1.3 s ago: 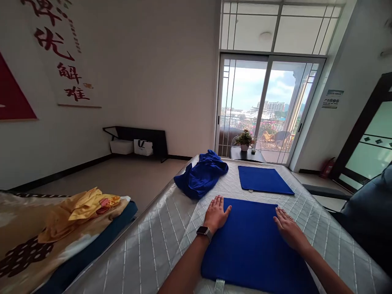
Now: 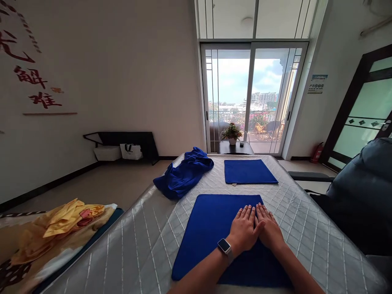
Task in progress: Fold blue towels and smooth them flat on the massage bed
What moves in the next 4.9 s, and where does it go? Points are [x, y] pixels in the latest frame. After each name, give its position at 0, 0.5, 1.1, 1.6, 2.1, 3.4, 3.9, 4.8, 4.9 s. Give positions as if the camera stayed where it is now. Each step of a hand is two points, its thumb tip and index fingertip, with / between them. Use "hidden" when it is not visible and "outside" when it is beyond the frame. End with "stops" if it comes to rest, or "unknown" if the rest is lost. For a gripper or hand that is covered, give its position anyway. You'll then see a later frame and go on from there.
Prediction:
left hand: [261, 223]/[257, 209] [216, 218]/[210, 205] [214, 219]/[206, 206] [214, 218]/[206, 205] [214, 217]/[205, 205] [213, 238]/[208, 218] [213, 238]/[207, 218] [264, 257]/[261, 230] [252, 255]/[250, 228]
right hand: [257, 220]/[255, 208] [255, 218]/[257, 206] [257, 220]/[258, 208] [258, 231]/[259, 217] [258, 237]/[261, 221] [258, 239]/[260, 222] [261, 254]/[264, 234] stops

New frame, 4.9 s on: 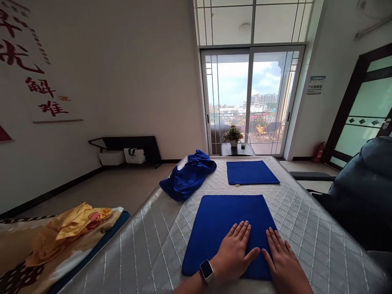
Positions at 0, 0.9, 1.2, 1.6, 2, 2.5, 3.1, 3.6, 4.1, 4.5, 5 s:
left hand: [256, 250]/[254, 226] [212, 254]/[210, 227] [212, 256]/[210, 227] [212, 248]/[210, 223] [259, 226]/[253, 210] [222, 213]/[213, 202] [217, 213]/[208, 202] [217, 213]/[208, 202] [221, 209]/[210, 200] [260, 206]/[254, 198] [224, 201]/[219, 194]
right hand: [264, 252]/[265, 233] [262, 225]/[261, 212] [257, 219]/[260, 207] [257, 219]/[260, 206] [257, 219]/[259, 208] [258, 219]/[259, 207] [261, 216]/[261, 207] [254, 207]/[257, 197] stops

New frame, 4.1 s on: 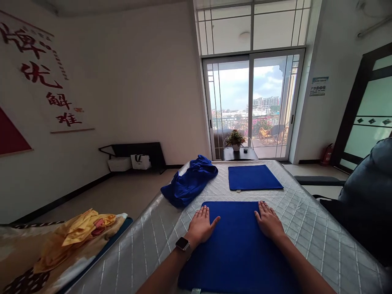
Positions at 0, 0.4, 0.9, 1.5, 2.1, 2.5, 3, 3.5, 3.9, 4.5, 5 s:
left hand: [221, 216]/[210, 207] [262, 214]/[256, 205] [225, 208]/[220, 201] [218, 209]/[213, 200] [218, 209]/[213, 200] [218, 209]/[214, 200] [226, 206]/[219, 198] [257, 212]/[251, 203] [219, 211]/[214, 203] stops

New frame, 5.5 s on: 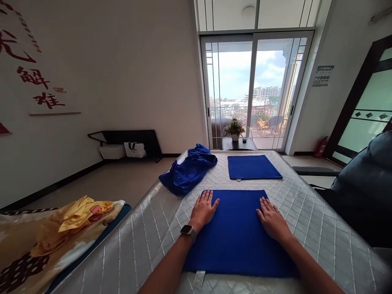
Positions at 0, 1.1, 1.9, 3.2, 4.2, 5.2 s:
left hand: [218, 200]/[212, 191] [228, 210]/[222, 199] [219, 214]/[211, 200] [225, 212]/[216, 199] [212, 247]/[208, 222] [210, 252]/[206, 225]
right hand: [258, 211]/[260, 199] [259, 211]/[260, 199] [260, 212]/[261, 200] [261, 224]/[264, 210] [262, 227]/[265, 212] [270, 265]/[270, 243]

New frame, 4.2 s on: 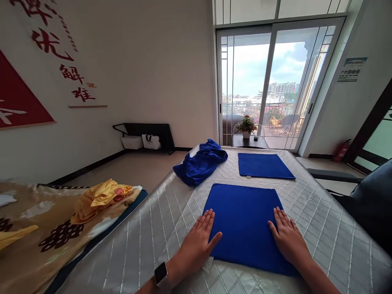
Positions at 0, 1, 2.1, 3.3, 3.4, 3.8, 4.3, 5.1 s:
left hand: [220, 237]/[217, 213] [218, 240]/[215, 216] [239, 265]/[238, 231] [217, 269]/[215, 236] [224, 268]/[222, 234] [283, 226]/[271, 208] [245, 214]/[237, 199] [219, 209]/[218, 195]
right hand: [271, 225]/[274, 210] [277, 262]/[278, 241] [277, 264]/[278, 243] [269, 218]/[272, 205] [269, 218]/[271, 205] [273, 222]/[268, 209] [271, 219]/[270, 207] [276, 217]/[275, 205]

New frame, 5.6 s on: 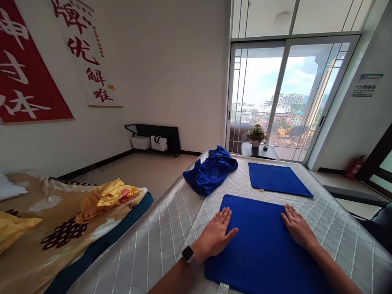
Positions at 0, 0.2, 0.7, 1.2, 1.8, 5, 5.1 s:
blue square towel: [257, 240] [257, 240] [257, 240] [257, 240] [257, 240] [297, 242] [294, 224]
left hand: [236, 232]/[233, 212] [236, 232]/[232, 212] [275, 234]/[268, 215] [274, 213]/[264, 201] [237, 201]/[230, 193] [245, 179]/[243, 181] [250, 165]/[248, 168]
right hand: [284, 218]/[283, 207] [283, 217]/[284, 207] [282, 215]/[284, 205] [283, 216]/[284, 206] [283, 217]/[284, 206] [381, 211]/[365, 199] [349, 183]/[342, 182]

